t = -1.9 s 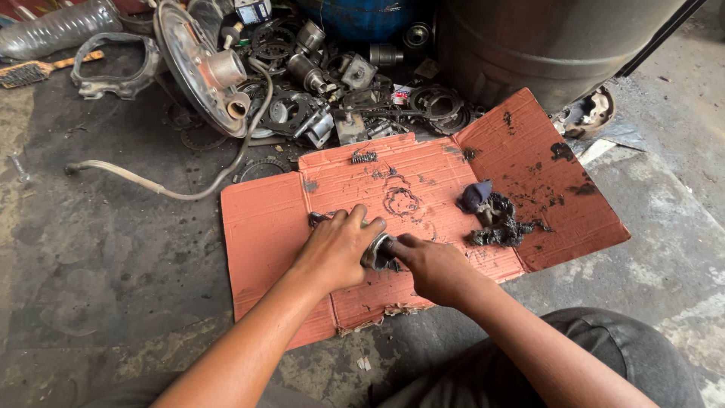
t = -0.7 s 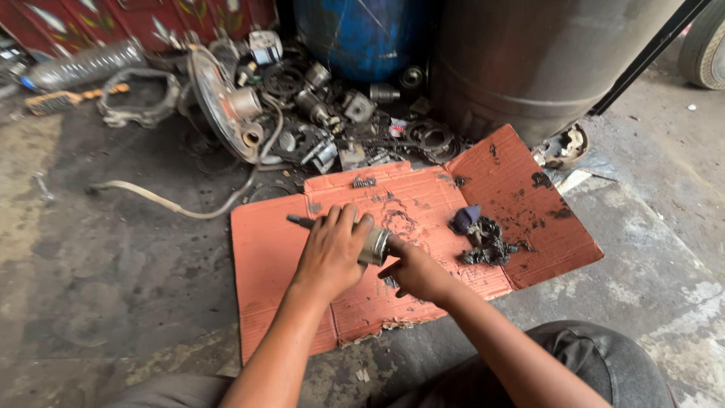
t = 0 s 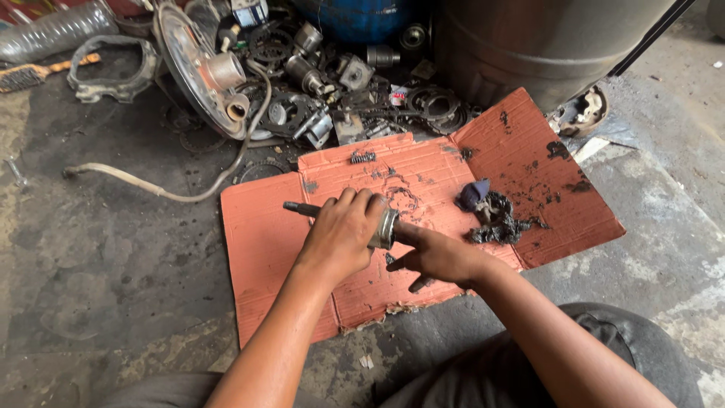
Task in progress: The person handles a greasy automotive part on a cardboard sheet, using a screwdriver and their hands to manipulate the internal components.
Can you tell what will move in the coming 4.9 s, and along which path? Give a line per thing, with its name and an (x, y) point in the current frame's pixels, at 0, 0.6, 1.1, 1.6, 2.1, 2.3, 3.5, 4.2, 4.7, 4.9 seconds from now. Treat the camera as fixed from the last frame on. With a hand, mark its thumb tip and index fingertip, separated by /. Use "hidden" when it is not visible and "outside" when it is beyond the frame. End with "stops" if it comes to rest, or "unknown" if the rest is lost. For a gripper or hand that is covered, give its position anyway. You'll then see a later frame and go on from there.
metal CV joint housing with shaft: (365, 224) (368, 225) (369, 220) (367, 226) (366, 238) (368, 241) (364, 221) (376, 218) (358, 235) (365, 253)
left hand: (359, 235)/(377, 202) (365, 236)/(386, 207) (376, 221)/(391, 205) (368, 222)/(385, 198) (359, 263)/(361, 219) (358, 267)/(360, 232) (363, 218)/(374, 197) (384, 218)/(397, 198) (357, 261)/(364, 213) (358, 286)/(362, 224)
right hand: (399, 264)/(382, 227) (420, 263)/(385, 239) (409, 275)/(384, 239) (394, 267)/(374, 246) (378, 261)/(369, 258) (380, 254)/(369, 254) (398, 264)/(387, 243) (392, 281)/(368, 243) (381, 271)/(358, 252) (381, 288)/(358, 270)

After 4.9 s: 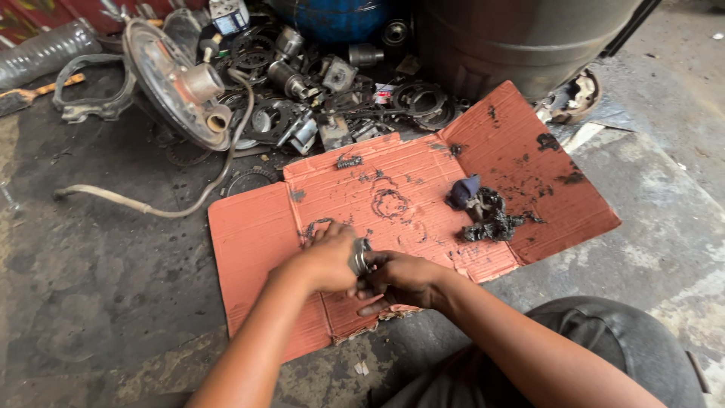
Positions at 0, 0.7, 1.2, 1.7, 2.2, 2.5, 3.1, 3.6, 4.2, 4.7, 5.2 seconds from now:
metal CV joint housing with shaft: (356, 257) (356, 229) (368, 207) (364, 205) (361, 207) (362, 205) (326, 189) (291, 182) (288, 180) (272, 228) (268, 221)
left hand: (350, 291)/(352, 228) (349, 250)/(350, 215) (354, 215)/(363, 186) (365, 212)/(375, 186) (364, 214)/(376, 188) (368, 214)/(377, 186) (343, 207)/(307, 175) (326, 195)/(284, 171) (298, 202)/(277, 163) (305, 233)/(302, 188) (462, 189)/(461, 172)
right hand: (373, 291)/(350, 275) (379, 262)/(362, 249) (384, 265)/(371, 227) (390, 271)/(371, 231) (385, 276)/(369, 226) (386, 277)/(358, 227) (388, 269)/(386, 204) (503, 177)/(485, 142) (470, 218)/(466, 184) (503, 197)/(497, 157) (515, 180)/(508, 131)

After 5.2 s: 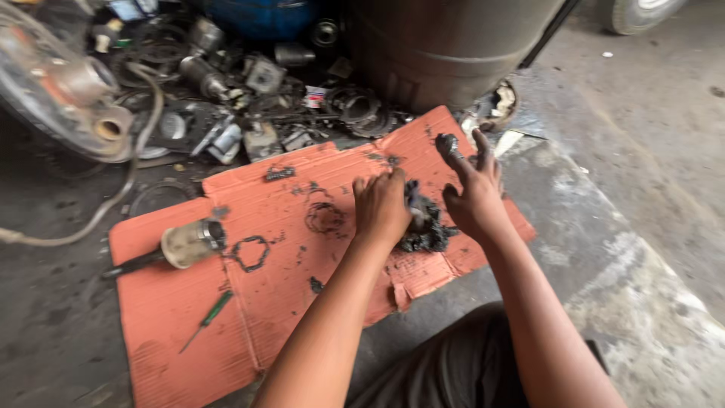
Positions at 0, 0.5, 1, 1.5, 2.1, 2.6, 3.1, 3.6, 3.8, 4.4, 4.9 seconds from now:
greasy blue and grey rag: (420, 221) (348, 242) (331, 229) (337, 221) (351, 211) (351, 215) (349, 221) (346, 214) (348, 213) (345, 210) (340, 219)
left hand: (399, 201)/(397, 184) (320, 234)/(315, 247) (311, 218)/(324, 220) (328, 238)/(339, 200) (362, 223)/(358, 214) (361, 219)/(344, 209) (351, 224)/(332, 218) (350, 218)/(321, 210) (353, 215)/(314, 201) (353, 210)/(302, 180) (347, 212)/(307, 178)
right hand: (447, 191)/(438, 145) (392, 218)/(376, 185) (356, 235)/(337, 200) (351, 244)/(344, 192) (363, 249)/(347, 204) (357, 249)/(351, 207) (350, 255)/(351, 212) (348, 255)/(343, 209) (347, 262)/(341, 208) (354, 262)/(347, 219) (360, 260)/(351, 240)

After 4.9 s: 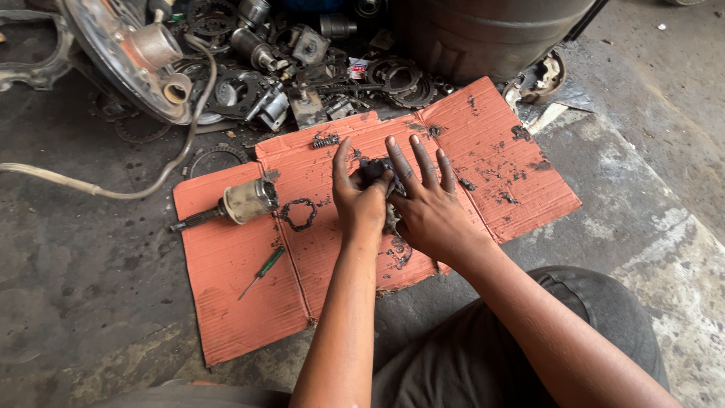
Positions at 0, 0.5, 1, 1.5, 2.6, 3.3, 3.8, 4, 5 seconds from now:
metal CV joint housing with shaft: (242, 202) (242, 202) (242, 202) (242, 202) (242, 202) (242, 202) (242, 202) (242, 202) (255, 183)
greasy blue and grey rag: (379, 181) (384, 180) (395, 179) (390, 179) (380, 175) (388, 180) (398, 178) (409, 172) (452, 192)
left hand: (388, 174)/(349, 140) (384, 169)/(362, 150) (398, 167)/(365, 134) (380, 170)/(357, 158) (376, 171)/(353, 160) (377, 178)/(361, 154) (388, 180)/(369, 142) (389, 187)/(365, 139) (269, 207)/(260, 177)
right hand: (399, 220)/(390, 202) (393, 225)/(389, 207) (402, 188)/(389, 179) (395, 194)/(395, 171) (411, 179)/(390, 157) (423, 152)/(409, 142) (407, 177)/(429, 118) (421, 167)/(445, 110) (469, 166)/(483, 107)

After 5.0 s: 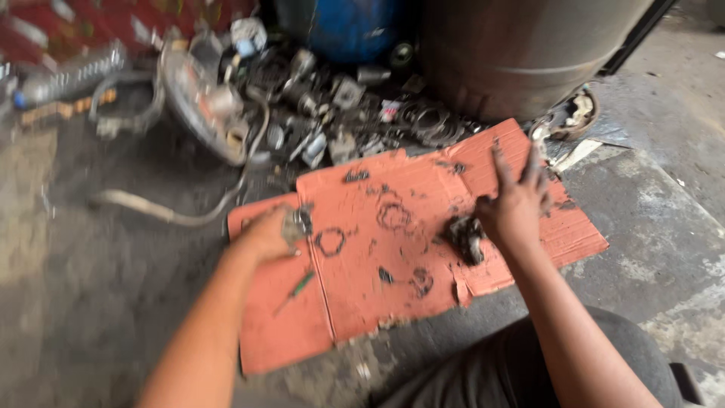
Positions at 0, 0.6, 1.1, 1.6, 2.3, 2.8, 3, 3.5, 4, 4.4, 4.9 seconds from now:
metal CV joint housing with shaft: (283, 228) (321, 261) (354, 271) (352, 263) (361, 252) (360, 247) (367, 246) (366, 248) (366, 247) (364, 258) (361, 262)
left hand: (296, 249)/(289, 222) (311, 291)/(326, 249) (345, 289)/(362, 250) (347, 275)/(365, 240) (361, 278)/(364, 221) (359, 267)/(360, 218) (363, 265)/(364, 219) (363, 269)/(359, 220) (363, 265)/(366, 223) (359, 273)/(368, 230) (359, 282)/(368, 232)
right hand: (482, 209)/(491, 153) (409, 274)/(361, 254) (397, 267)/(365, 264) (418, 274)/(372, 263) (432, 247)/(383, 244) (421, 264)/(375, 241) (421, 267)/(381, 243) (421, 271)/(388, 244) (429, 273)/(385, 255) (418, 272)/(376, 262) (419, 271)/(376, 256)

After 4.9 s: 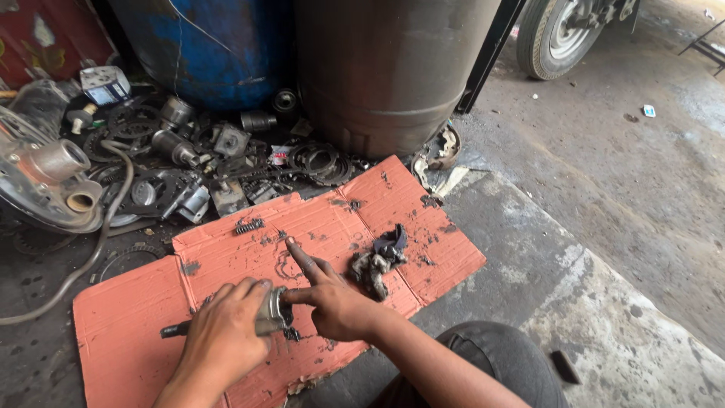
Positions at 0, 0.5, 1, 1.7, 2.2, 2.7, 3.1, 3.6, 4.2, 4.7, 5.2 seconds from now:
metal CV joint housing with shaft: (258, 314) (263, 309) (263, 309) (263, 307) (259, 304) (253, 298) (266, 293) (262, 298) (265, 302) (271, 302) (287, 315)
left hand: (260, 336)/(266, 278) (262, 330)/(268, 278) (262, 333)/(267, 280) (266, 329)/(267, 273) (258, 322)/(264, 273) (255, 312)/(267, 268) (270, 298)/(282, 267) (268, 321)/(261, 268) (269, 333)/(269, 281) (279, 339)/(281, 282) (289, 350)/(293, 290)
right hand: (325, 311)/(277, 303) (327, 316)/(280, 304) (329, 317)/(282, 311) (332, 318)/(285, 313) (328, 321)/(281, 308) (316, 336)/(285, 308) (322, 324)/(302, 310) (328, 302)/(306, 281) (328, 297)/(305, 272) (335, 307)/(301, 287) (321, 323)/(288, 314)

